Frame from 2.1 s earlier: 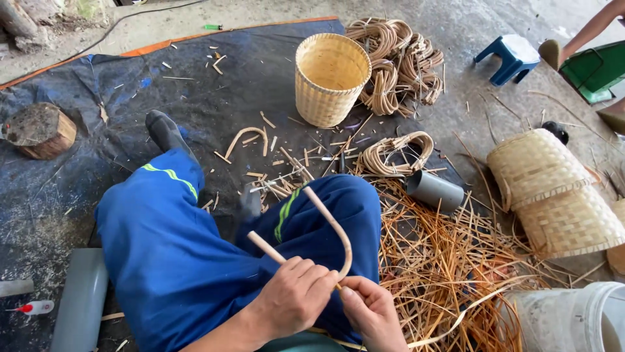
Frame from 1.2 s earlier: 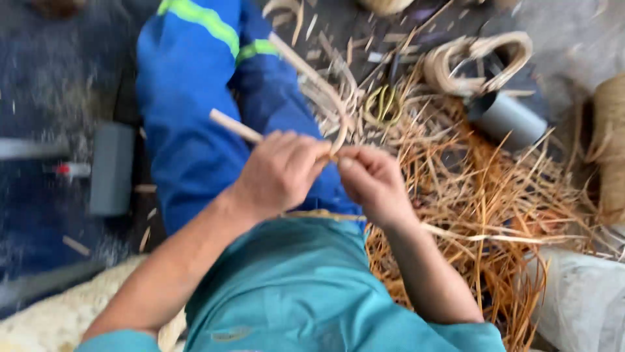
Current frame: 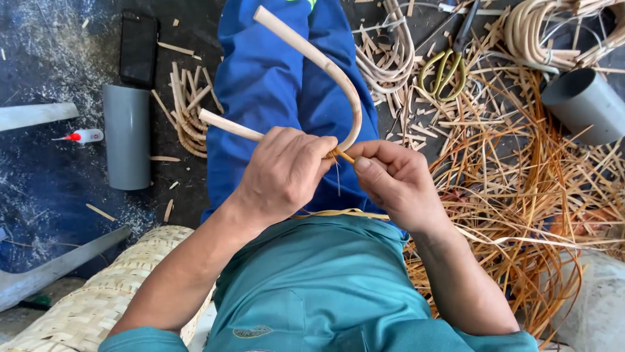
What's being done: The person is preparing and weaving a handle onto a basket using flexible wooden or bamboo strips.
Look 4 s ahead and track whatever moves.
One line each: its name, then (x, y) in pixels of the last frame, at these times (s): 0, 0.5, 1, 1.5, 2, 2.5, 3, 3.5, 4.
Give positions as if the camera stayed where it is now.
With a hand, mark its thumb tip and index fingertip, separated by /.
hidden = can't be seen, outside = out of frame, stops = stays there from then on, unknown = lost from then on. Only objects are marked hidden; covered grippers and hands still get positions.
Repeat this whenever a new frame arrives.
U-shaped rattan handle: (345, 144) (347, 135) (356, 112) (357, 153) (346, 103) (343, 79) (340, 99) (366, 131) (353, 121)
thin orange binding strip: (346, 157) (345, 150) (343, 135) (356, 135) (345, 130) (342, 111) (346, 118) (369, 116) (353, 157)
left hand: (333, 159)/(331, 143) (335, 153)/(338, 133) (317, 118)/(329, 109) (324, 149)/(336, 146) (318, 105)/(328, 101) (296, 95)/(314, 79) (291, 112)/(312, 92) (320, 131)/(342, 118) (334, 133)/(344, 119)
right hand: (360, 161)/(348, 159) (356, 158)/(341, 144) (348, 154)/(348, 150) (364, 124)/(361, 123) (360, 165)/(352, 156) (356, 150)/(347, 139) (355, 143)/(349, 142) (380, 122)/(372, 121) (378, 194)/(372, 187)

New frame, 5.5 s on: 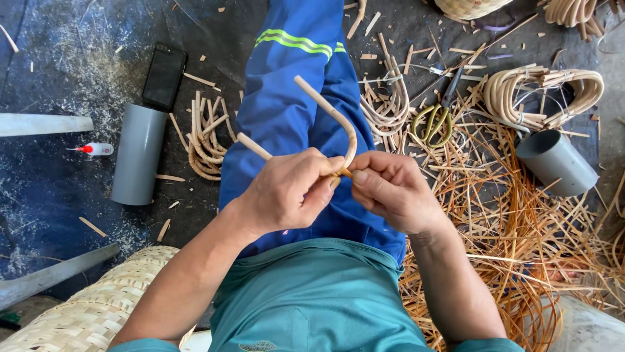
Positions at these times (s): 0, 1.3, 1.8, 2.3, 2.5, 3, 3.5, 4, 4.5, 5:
U-shaped rattan handle: (347, 161) (359, 152) (360, 189) (338, 168) (337, 175) (342, 155) (337, 124) (366, 170) (362, 154) (341, 110)
thin orange binding strip: (347, 173) (429, 95) (369, 180) (344, 185) (345, 180) (343, 161) (338, 155) (366, 135) (359, 173) (323, 200)
left hand: (331, 178)/(337, 161) (346, 159)/(350, 151) (343, 177)/(358, 181) (318, 165)/(333, 166) (319, 169)/(333, 169) (328, 161)/(336, 148) (317, 134)/(324, 124) (352, 169)/(358, 168) (343, 155)/(344, 146) (318, 119)/(327, 107)
right hand: (360, 170)/(345, 170) (370, 162)/(376, 157) (379, 170)/(374, 164) (356, 201)/(347, 206) (350, 185)/(345, 192) (353, 185)/(352, 174) (352, 182)/(339, 177) (373, 111)/(372, 112) (375, 203)/(367, 185) (371, 204)/(377, 180)

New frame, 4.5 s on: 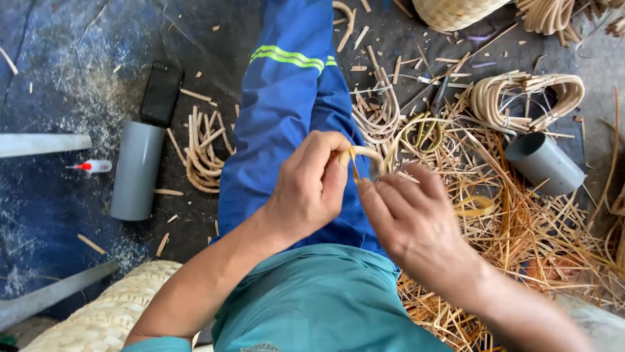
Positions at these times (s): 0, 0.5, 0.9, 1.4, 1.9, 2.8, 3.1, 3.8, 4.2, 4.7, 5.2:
U-shaped rattan handle: (358, 151) (339, 107) (337, 115) (356, 139) (362, 171) (354, 170) (347, 152) (368, 160) (327, 184) (338, 182) (360, 225)
thin orange binding strip: (355, 169) (321, 193) (331, 184) (350, 156) (365, 152) (357, 141) (361, 160) (353, 176) (339, 192) (339, 197) (357, 209)
left hand: (340, 151)/(341, 142) (316, 115)/(326, 103) (317, 123)/(326, 113) (335, 138)/(341, 130) (348, 169)/(353, 168) (341, 167)/(346, 166) (346, 156)/(352, 152) (348, 168)/(358, 150) (326, 190)/(329, 163) (326, 194)/(329, 184) (343, 224)/(352, 212)
right hand: (371, 199)/(364, 180) (367, 198)/(374, 173) (354, 216)/(348, 195) (353, 173)/(345, 168) (377, 136)/(376, 136) (369, 119)/(359, 109) (387, 163)/(378, 153) (359, 183)/(344, 183) (350, 193)/(336, 188) (352, 198)/(339, 201) (369, 190)/(362, 177)

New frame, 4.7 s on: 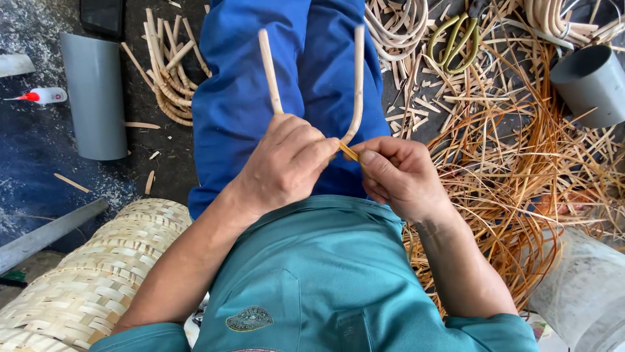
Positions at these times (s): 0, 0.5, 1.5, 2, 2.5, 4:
U-shaped rattan handle: (346, 139) (364, 214) (317, 91) (338, 101) (337, 113) (334, 112)
thin orange binding strip: (350, 153) (363, 187) (332, 112) (348, 106) (335, 128) (335, 137)
left hand: (332, 152)/(334, 143) (343, 208)/(353, 200) (297, 90)/(312, 86) (323, 95)/(331, 95) (320, 106)/(327, 104) (320, 115)/(323, 108)
right hand: (365, 154)/(350, 158) (381, 163)/(372, 144) (347, 133)/(339, 141) (351, 122)/(345, 128) (352, 156)/(347, 145) (363, 175)/(361, 159)

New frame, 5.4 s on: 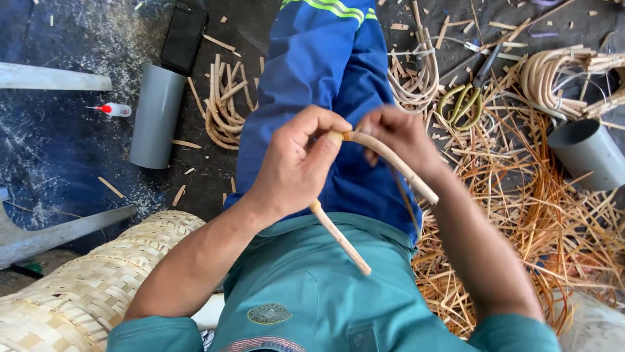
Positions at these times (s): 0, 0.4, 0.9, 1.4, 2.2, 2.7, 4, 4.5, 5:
U-shaped rattan handle: (352, 136) (339, 122) (345, 149) (342, 134) (354, 139) (344, 114) (364, 131) (358, 143) (354, 121)
thin orange binding strip: (400, 191) (341, 149) (348, 120) (340, 151) (360, 167) (364, 129) (371, 143) (369, 117) (363, 139)
left hand: (338, 131)/(344, 129) (326, 121)/(333, 113) (339, 149)/(337, 146) (330, 133)/(336, 131) (337, 138)/(347, 126) (333, 119)/(346, 109) (347, 129)/(364, 124) (348, 143)/(360, 137) (342, 121)/(355, 114)
right hand: (362, 132)/(361, 129) (353, 182)/(353, 174) (360, 102)/(365, 97) (353, 175)/(350, 170) (368, 210)/(371, 183) (388, 152)/(375, 147) (375, 162)/(364, 158) (381, 102)/(375, 94) (364, 160)/(359, 159)

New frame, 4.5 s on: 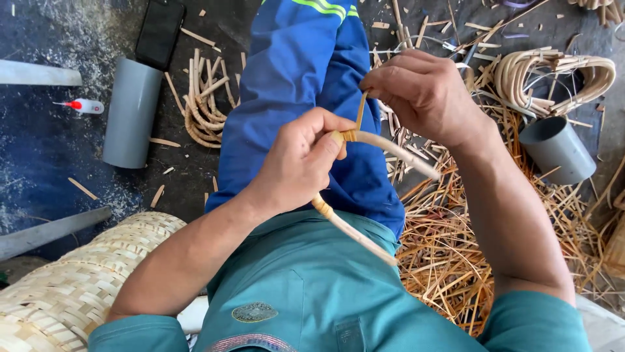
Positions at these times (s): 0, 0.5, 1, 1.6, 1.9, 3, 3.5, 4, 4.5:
U-shaped rattan handle: (350, 136) (346, 114) (351, 129) (341, 125) (333, 123) (341, 158) (342, 145) (351, 143) (344, 177)
thin orange binding strip: (360, 111) (353, 134) (360, 138) (342, 145) (337, 147) (351, 134) (340, 162) (356, 158) (384, 229)
left hand: (339, 135)/(352, 130) (334, 113)/(347, 107) (339, 126)/(352, 120) (326, 123)/(337, 117) (321, 126)/(334, 121) (341, 155)/(338, 154) (331, 145)/(338, 143) (341, 143)/(341, 133) (346, 179)/(356, 179)
right hand: (374, 97)/(368, 88) (353, 155)/(348, 154) (365, 147)/(360, 146) (347, 175)/(346, 163) (351, 175)/(344, 166) (361, 119)/(367, 110) (347, 183)/(344, 181) (364, 190)/(368, 177) (357, 192)/(338, 174)

